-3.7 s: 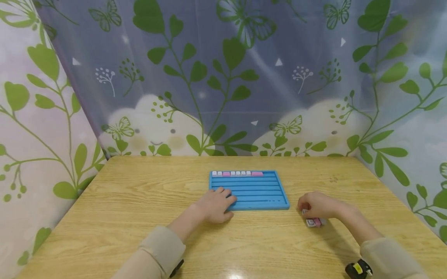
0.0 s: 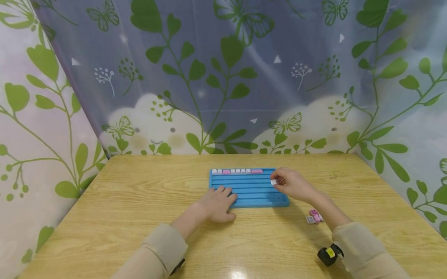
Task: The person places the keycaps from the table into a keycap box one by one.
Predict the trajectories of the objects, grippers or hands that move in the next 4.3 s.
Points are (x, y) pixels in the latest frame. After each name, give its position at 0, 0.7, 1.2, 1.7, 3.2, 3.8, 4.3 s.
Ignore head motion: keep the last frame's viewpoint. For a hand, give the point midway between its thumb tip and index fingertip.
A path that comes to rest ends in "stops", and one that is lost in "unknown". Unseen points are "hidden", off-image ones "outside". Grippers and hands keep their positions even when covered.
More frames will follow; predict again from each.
white keycap: (274, 182) (269, 180) (268, 178) (272, 173) (271, 168) (270, 168) (267, 170)
right hand: (270, 182) (265, 179) (264, 178) (268, 172) (267, 167) (266, 167) (264, 170)

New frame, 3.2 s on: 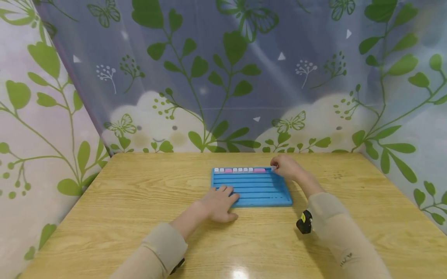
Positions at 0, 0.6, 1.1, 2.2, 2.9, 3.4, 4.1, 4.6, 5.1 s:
pink keycap: (317, 213) (317, 213) (317, 213) (317, 213) (317, 213) (317, 213) (317, 213) (315, 207) (311, 197)
right hand: (270, 166) (268, 166) (266, 169) (265, 169) (273, 165) (297, 183) (306, 207) (304, 200) (299, 193)

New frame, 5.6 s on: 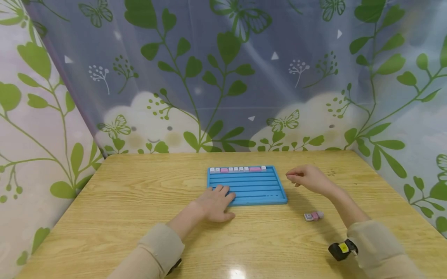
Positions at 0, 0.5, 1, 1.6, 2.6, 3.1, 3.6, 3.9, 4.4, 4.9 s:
pink keycap: (292, 179) (281, 176) (277, 172) (279, 169) (274, 166) (271, 169) stops
right hand: (284, 175) (273, 174) (269, 173) (272, 169) (269, 165) (267, 167) (266, 166) (266, 167) (265, 167) (273, 165)

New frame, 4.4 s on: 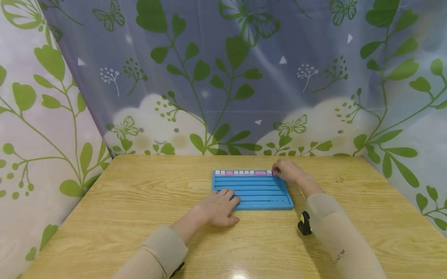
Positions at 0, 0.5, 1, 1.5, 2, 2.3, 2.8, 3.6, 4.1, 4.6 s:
pink keycap: (322, 223) (322, 223) (322, 223) (317, 216) (311, 210) (305, 206) (289, 194) (266, 182) (245, 177) (232, 178)
right hand: (271, 171) (279, 170) (302, 198) (311, 218) (306, 208) (300, 203) (285, 193) (262, 182) (243, 177) (231, 177)

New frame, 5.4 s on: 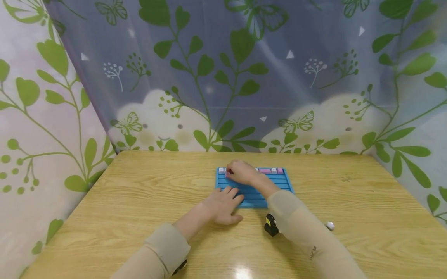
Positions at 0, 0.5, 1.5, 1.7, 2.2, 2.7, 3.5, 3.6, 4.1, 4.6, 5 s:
right hand: (227, 173) (225, 173) (221, 173) (221, 173) (221, 172) (221, 174) (221, 174) (221, 173) (221, 173) (222, 171) (247, 179)

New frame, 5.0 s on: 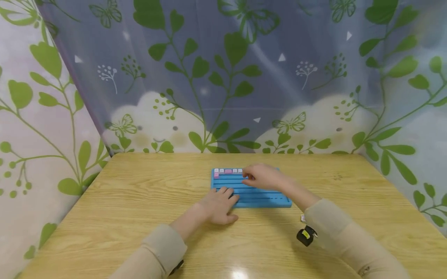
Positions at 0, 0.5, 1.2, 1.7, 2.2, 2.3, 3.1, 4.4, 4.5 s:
white keycap: (304, 219) (304, 219) (297, 202) (287, 187) (276, 177) (274, 175) (256, 175) (230, 174) (228, 173)
right hand: (242, 179) (283, 199) (292, 204) (280, 188) (268, 178) (265, 175) (251, 175) (228, 173) (227, 173)

